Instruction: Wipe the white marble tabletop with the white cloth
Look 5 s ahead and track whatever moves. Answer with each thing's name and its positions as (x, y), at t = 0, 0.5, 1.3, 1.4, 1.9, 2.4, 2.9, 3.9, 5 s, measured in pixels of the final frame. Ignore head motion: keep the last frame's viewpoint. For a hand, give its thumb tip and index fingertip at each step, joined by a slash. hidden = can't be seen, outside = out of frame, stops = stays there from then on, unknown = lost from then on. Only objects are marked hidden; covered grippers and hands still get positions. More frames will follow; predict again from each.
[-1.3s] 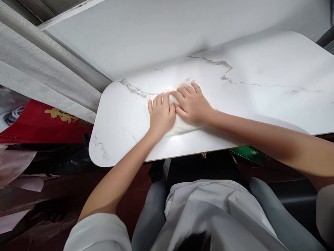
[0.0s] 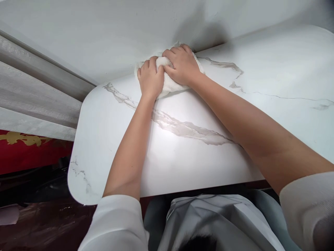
white cloth: (169, 73) (186, 100) (227, 155) (224, 147) (207, 89) (200, 69) (200, 64) (246, 125) (241, 82)
left hand: (159, 66)/(160, 58) (177, 96)/(178, 83) (219, 150)/(217, 128) (217, 141)/(215, 120) (201, 85)/(206, 74) (201, 64)/(203, 47) (194, 55)/(197, 47) (239, 122)/(238, 103) (238, 73)/(244, 62)
right hand: (164, 64)/(162, 60) (181, 93)/(178, 84) (228, 154)/(216, 131) (226, 144)/(215, 123) (208, 85)/(201, 74) (197, 63)/(193, 55) (193, 55)/(190, 52) (251, 124)/(239, 104) (243, 72)/(234, 61)

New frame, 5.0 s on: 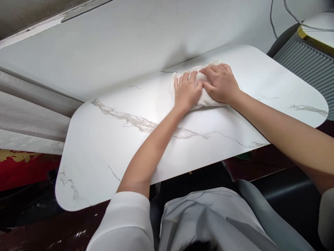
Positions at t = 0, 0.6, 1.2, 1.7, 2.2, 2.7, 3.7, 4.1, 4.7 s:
white cloth: (202, 88) (197, 68) (201, 70) (224, 100) (247, 127) (250, 104) (239, 60) (238, 58) (249, 62)
left hand: (197, 82)/(201, 74) (194, 63)/(196, 54) (197, 65)/(198, 58) (219, 95)/(218, 83) (247, 122)/(241, 105) (244, 98)/(244, 86) (235, 52)/(237, 45) (234, 49)/(235, 43) (247, 55)/(243, 48)
right hand: (200, 81)/(196, 73) (199, 62)/(194, 55) (203, 65)/(199, 57) (226, 96)/(219, 84) (255, 127)/(246, 108) (253, 100)/(245, 86) (242, 50)/(238, 43) (240, 44)/(236, 39) (248, 45)/(246, 47)

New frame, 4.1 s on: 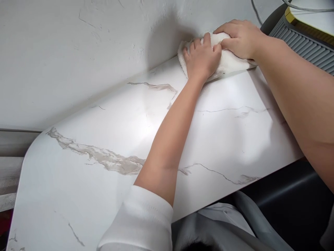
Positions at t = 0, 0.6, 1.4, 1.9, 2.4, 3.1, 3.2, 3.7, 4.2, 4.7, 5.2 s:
white cloth: (218, 56) (232, 61) (288, 132) (277, 157) (256, 136) (195, 77) (192, 74) (185, 72) (192, 100) (206, 159) (181, 153)
left hand: (212, 47)/(213, 38) (227, 54)/(222, 44) (305, 129)/(295, 109) (283, 155)/(273, 128) (251, 130)/(249, 110) (192, 63)/(189, 58) (188, 61)/(186, 55) (178, 62)/(180, 52) (187, 95)/(186, 81) (201, 154)/(193, 131) (176, 149)/(171, 129)
right hand: (218, 39)/(214, 33) (227, 42)/(226, 42) (315, 131)/(303, 104) (292, 155)/(282, 120) (259, 128)/(257, 103) (194, 66)/(196, 57) (190, 63)/(192, 55) (184, 59)/(185, 53) (193, 91)/(192, 78) (205, 152)/(202, 126) (179, 147)/(178, 125)

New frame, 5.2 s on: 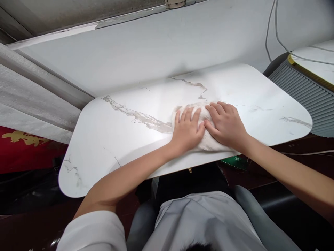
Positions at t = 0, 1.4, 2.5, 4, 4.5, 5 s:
white cloth: (205, 128) (170, 91) (174, 147) (136, 97) (135, 100) (135, 132)
left hand: (202, 123)/(200, 110) (166, 85)/(166, 80) (172, 144)/(170, 132) (131, 89)/(134, 85) (131, 94)/(133, 88) (128, 129)/(131, 118)
right hand: (206, 120)/(205, 108) (165, 79)/(170, 80) (175, 144)/(175, 126) (135, 86)/(138, 85) (136, 92)/(137, 88) (133, 129)/(134, 116)

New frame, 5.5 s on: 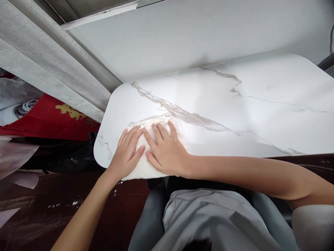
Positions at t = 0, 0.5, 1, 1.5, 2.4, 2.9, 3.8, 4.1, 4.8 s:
white cloth: (149, 149) (139, 126) (139, 95) (139, 90) (130, 88) (129, 97) (119, 151) (119, 151) (138, 108)
left hand: (144, 146)/(148, 129) (133, 121)/(137, 111) (134, 90)/(136, 85) (134, 83)/(135, 78) (124, 84)/(125, 76) (121, 93)/(122, 85) (107, 149)/(109, 135) (110, 147)/(112, 133) (131, 103)/(131, 95)
right hand: (146, 152)/(144, 132) (138, 123)/(135, 113) (140, 88)/(145, 84) (141, 80)/(143, 76) (131, 80)/(134, 76) (128, 91)/(132, 85) (115, 150)/(120, 134) (117, 149)/(123, 132) (138, 98)/(139, 94)

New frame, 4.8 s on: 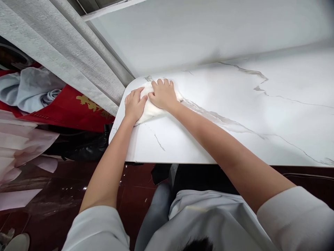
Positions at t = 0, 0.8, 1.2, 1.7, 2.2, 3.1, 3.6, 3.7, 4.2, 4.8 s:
white cloth: (151, 102) (156, 85) (156, 84) (160, 94) (174, 127) (183, 119) (179, 90) (179, 87) (179, 79) (179, 80)
left hand: (145, 97)/(146, 89) (150, 77)/(149, 73) (151, 73)/(148, 72) (152, 90)/(152, 82) (165, 122)/(165, 110) (176, 113)/(176, 102) (175, 85)/(176, 77) (175, 81)/(175, 74) (173, 73)/(173, 67) (173, 73)/(173, 67)
right hand: (153, 92)/(154, 88) (158, 72)/(159, 72) (157, 71)/(159, 72) (159, 85)/(160, 83) (173, 122)/(176, 114) (183, 111)/(183, 105) (182, 81)/(182, 79) (181, 78)/(181, 76) (177, 62)/(180, 71) (180, 65)/(182, 69)

